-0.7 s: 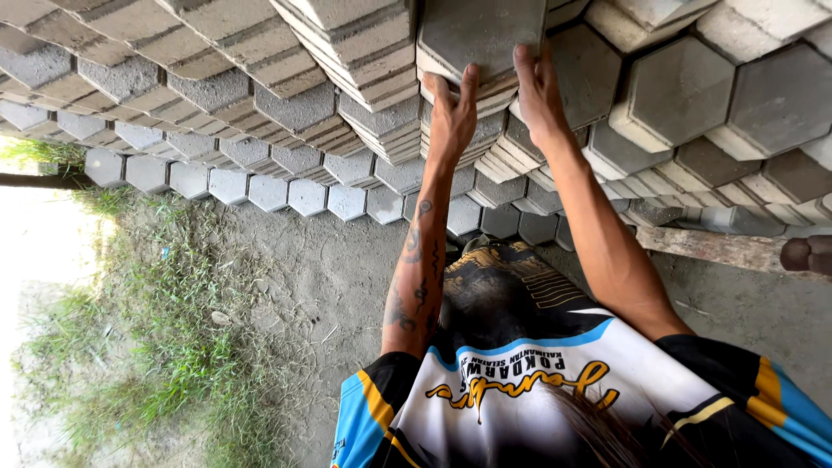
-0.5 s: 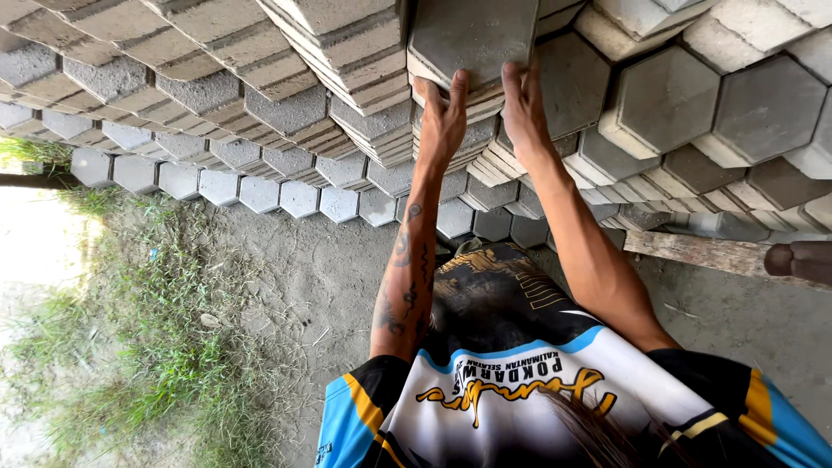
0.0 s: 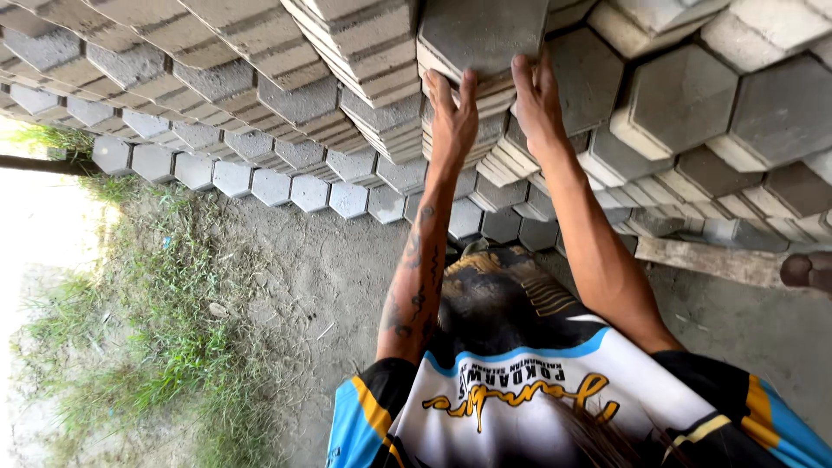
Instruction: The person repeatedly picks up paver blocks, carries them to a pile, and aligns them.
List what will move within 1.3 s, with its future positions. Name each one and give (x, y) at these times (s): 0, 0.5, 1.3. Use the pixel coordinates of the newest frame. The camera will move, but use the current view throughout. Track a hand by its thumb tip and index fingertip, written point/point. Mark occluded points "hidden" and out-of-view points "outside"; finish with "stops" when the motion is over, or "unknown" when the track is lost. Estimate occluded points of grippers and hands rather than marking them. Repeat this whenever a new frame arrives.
left hand: (471, 75)/(429, 69) (476, 73)/(424, 56) (473, 99)/(436, 77)
right hand: (520, 56)/(542, 42) (528, 59)/(528, 60) (530, 61)/(528, 68)

